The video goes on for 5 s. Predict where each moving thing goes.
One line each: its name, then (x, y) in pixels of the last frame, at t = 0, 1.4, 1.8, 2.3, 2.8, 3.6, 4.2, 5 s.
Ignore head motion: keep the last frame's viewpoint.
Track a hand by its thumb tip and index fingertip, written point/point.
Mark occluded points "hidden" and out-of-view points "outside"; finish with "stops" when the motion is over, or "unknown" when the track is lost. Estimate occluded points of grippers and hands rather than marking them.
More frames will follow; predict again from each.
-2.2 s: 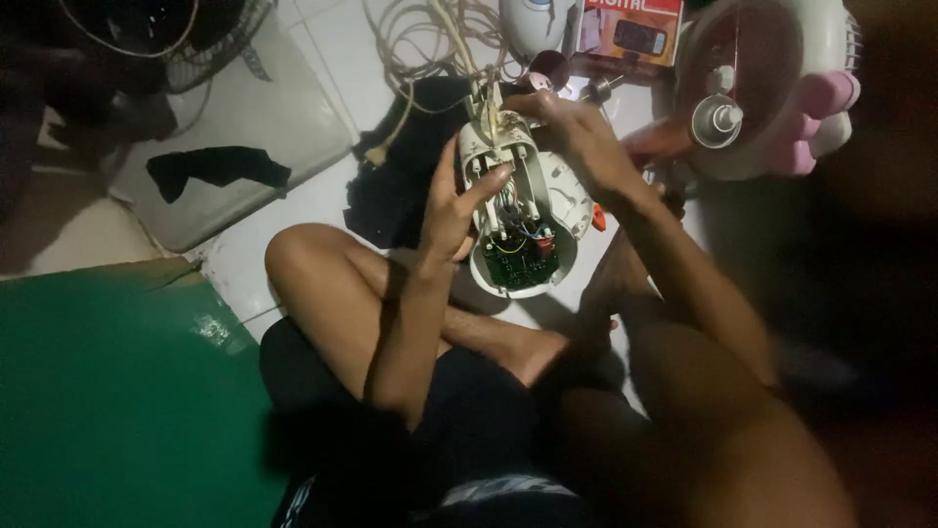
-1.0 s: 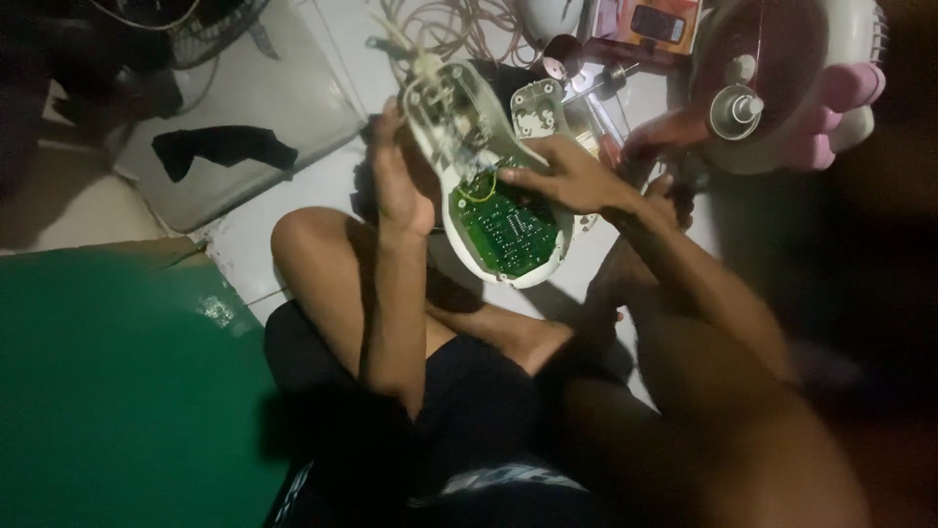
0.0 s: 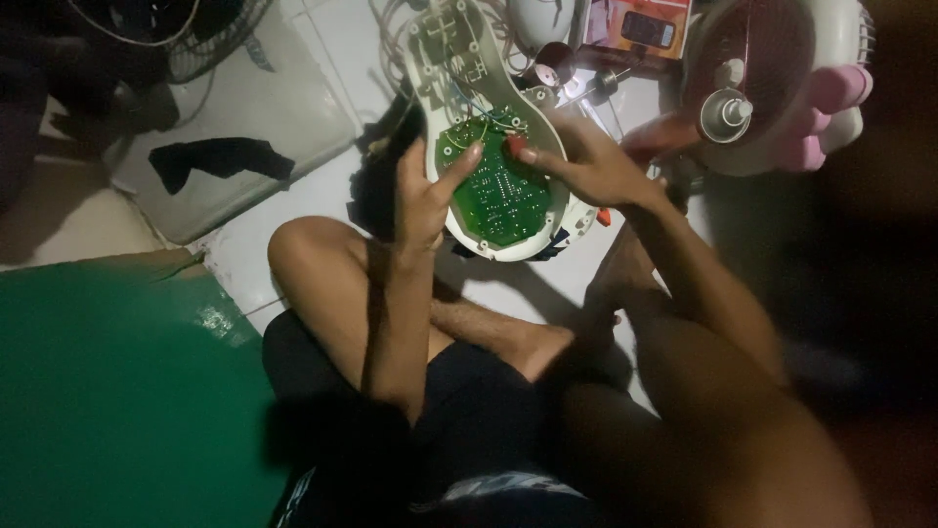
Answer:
white appliance housing with green circuit board: (484, 147) (453, 105) (459, 108) (483, 123) (487, 126) (480, 116) (464, 116) (468, 115)
left hand: (488, 148)/(472, 140) (454, 152)/(435, 105) (471, 157)/(443, 112) (508, 171)/(473, 140) (499, 176)/(471, 143) (493, 163)/(466, 131) (482, 156)/(455, 132) (483, 157)/(457, 145)
right hand: (526, 159)/(511, 141) (571, 115)/(576, 107) (543, 126)/(546, 117) (538, 143)/(528, 126) (531, 144)/(532, 129) (555, 147)/(553, 134) (541, 162)/(536, 166) (527, 191)/(519, 189)

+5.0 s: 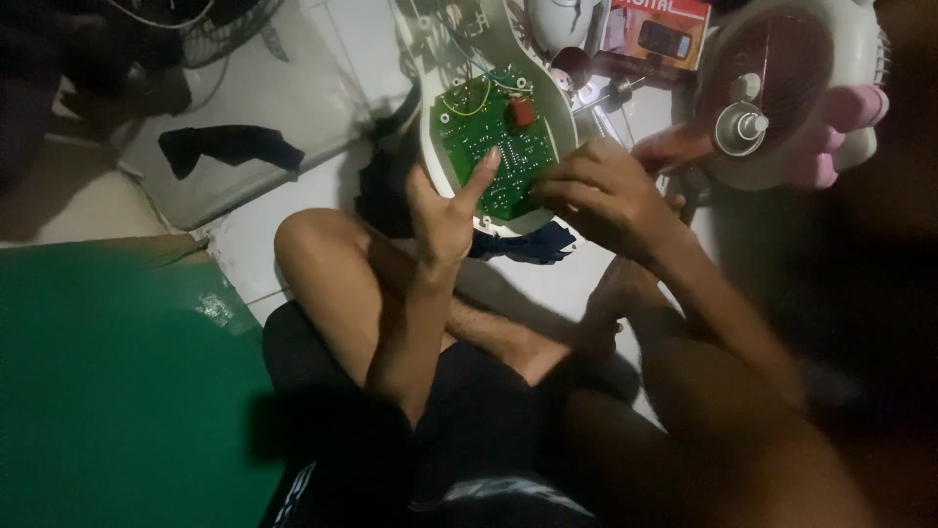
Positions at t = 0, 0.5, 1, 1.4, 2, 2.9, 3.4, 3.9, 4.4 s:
left hand: (501, 160)/(475, 147) (508, 154)/(481, 147) (502, 156)/(477, 149) (505, 156)/(481, 153) (500, 156)/(475, 147) (507, 158)/(479, 147) (501, 154)/(476, 142) (483, 152)/(447, 121) (483, 152)/(452, 126)
right hand: (543, 196)/(535, 195) (537, 208)/(532, 204) (531, 205)/(530, 203) (525, 205)/(528, 198) (522, 207)/(521, 203) (523, 203)/(532, 202) (516, 215)/(523, 191) (622, 95)/(624, 92) (560, 138)/(557, 141)

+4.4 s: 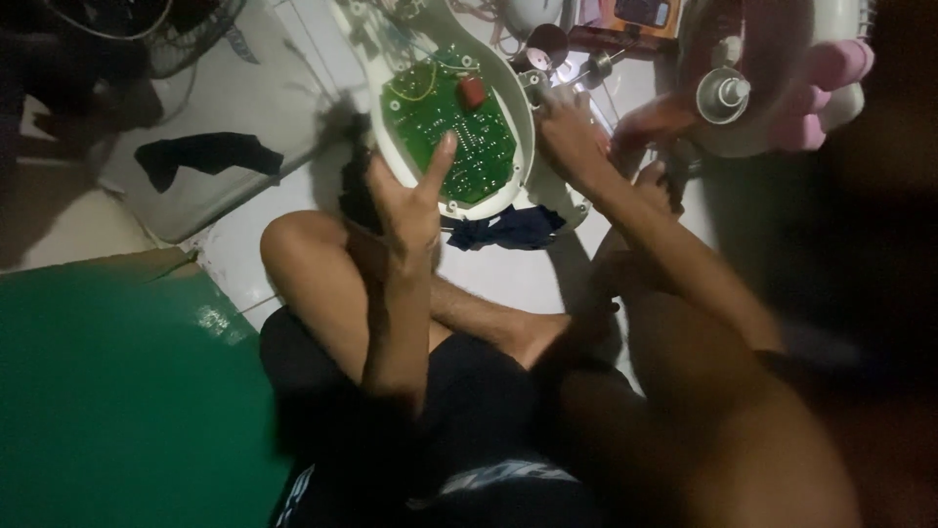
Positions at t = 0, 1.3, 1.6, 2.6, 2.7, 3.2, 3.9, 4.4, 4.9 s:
white appliance housing with green circuit board: (440, 100) (453, 105) (462, 105) (485, 109) stops
left hand: (453, 146)/(421, 121) (474, 151)/(444, 144) (481, 162)/(449, 144) (456, 176)/(462, 147) (458, 176)/(461, 143) (463, 177)/(468, 156) (463, 169)/(470, 158) (472, 176)/(469, 146) (466, 174)/(475, 165)
right hand: (539, 124)/(537, 127) (575, 97)/(576, 79) (550, 134)/(548, 123) (497, 191)/(485, 182) (489, 196)/(484, 188) (488, 193)/(487, 182) (484, 195)/(491, 184) (490, 198)/(503, 175) (487, 193)/(489, 184)

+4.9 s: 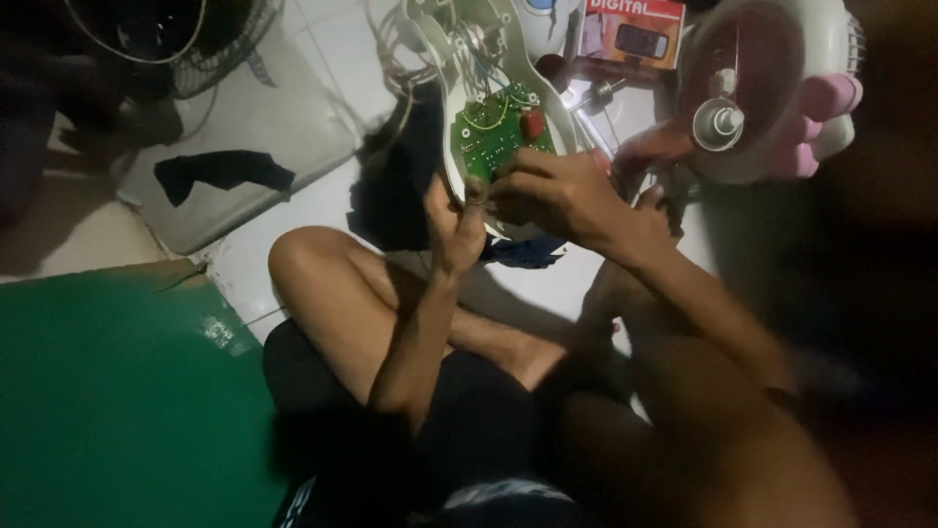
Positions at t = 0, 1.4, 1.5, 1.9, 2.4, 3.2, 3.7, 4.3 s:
white appliance housing with green circuit board: (498, 126) (460, 113) (459, 114) (472, 120) (469, 126) (484, 133) stops
left hand: (478, 181)/(485, 173) (459, 161)/(447, 138) (458, 163)/(441, 136) (474, 166)/(463, 152) (462, 175)/(451, 140) (483, 178)/(473, 152) (490, 185)/(479, 167) (485, 185)/(473, 155)
right hand: (498, 199)/(500, 191) (546, 137)/(536, 103) (529, 117)/(531, 106) (528, 134)/(532, 117) (580, 111)/(580, 87) (558, 150)/(544, 134) (547, 153)/(541, 142) (545, 161)/(534, 155)

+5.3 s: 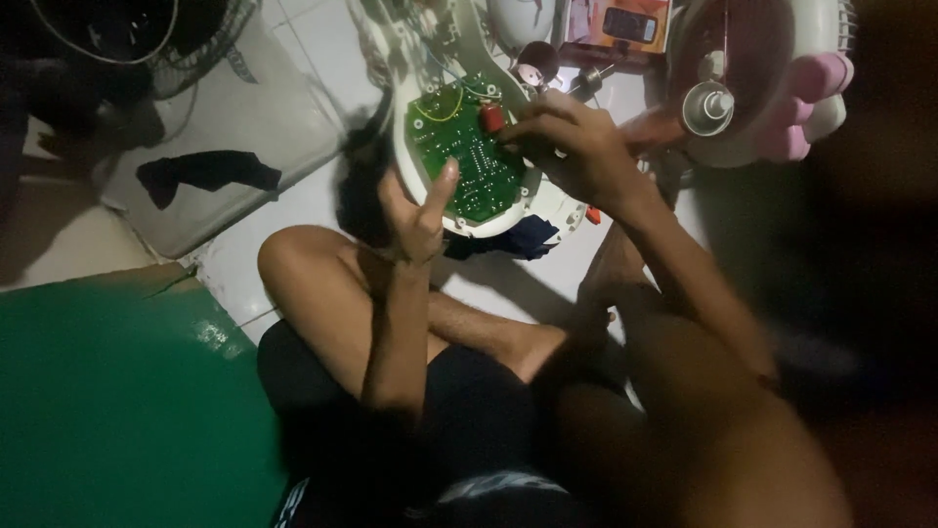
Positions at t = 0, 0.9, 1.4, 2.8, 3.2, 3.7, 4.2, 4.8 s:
white appliance housing with green circuit board: (456, 125) (422, 116) (419, 114) (438, 114) (463, 120) (449, 125) (464, 137) (463, 148)
white plastic cover shell: (557, 197) (551, 177) (557, 171) (574, 176) stops
left hand: (452, 171)/(437, 137) (427, 160)/(410, 134) (424, 160)/(409, 133) (440, 154)/(430, 137) (466, 162)/(454, 153) (460, 169)/(444, 156) (463, 176)/(444, 137) (462, 200)/(444, 149)
right hand: (513, 146)/(508, 138) (540, 159)/(544, 138) (553, 154)/(556, 128) (498, 166)/(501, 166) (489, 162)/(490, 157) (500, 152)/(500, 143) (527, 128)/(523, 114) (474, 154)/(464, 142)

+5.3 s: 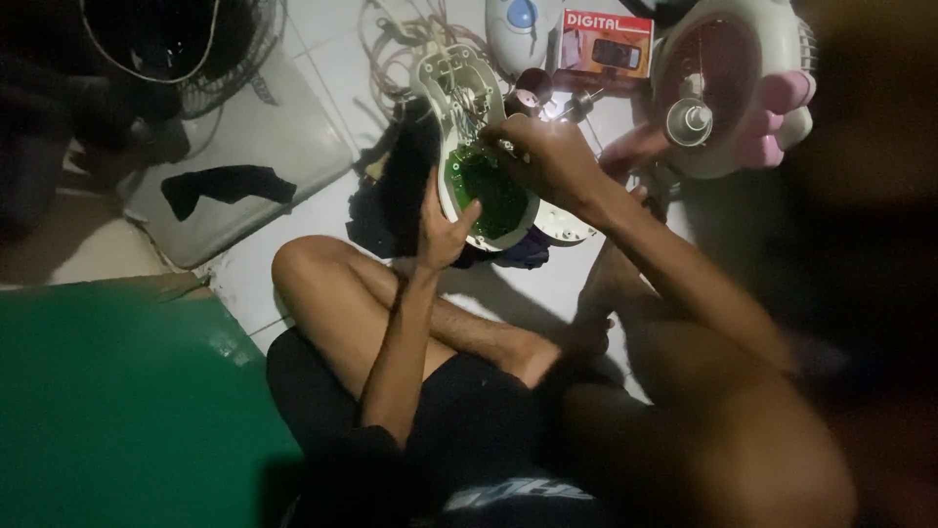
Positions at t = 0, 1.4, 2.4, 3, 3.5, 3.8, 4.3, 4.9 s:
left hand: (483, 204)/(458, 167) (469, 222)/(456, 170) (476, 220)/(461, 170) (475, 224)/(464, 171) (474, 221)/(457, 170) (475, 223)/(461, 171) (473, 225)/(461, 171) (464, 230)/(458, 170)
right hand: (496, 151)/(484, 138) (489, 162)/(481, 158) (485, 164)/(482, 163) (494, 163)/(484, 162) (483, 156)/(481, 155) (488, 161)/(481, 164) (489, 158)/(478, 158) (483, 161)/(477, 167)

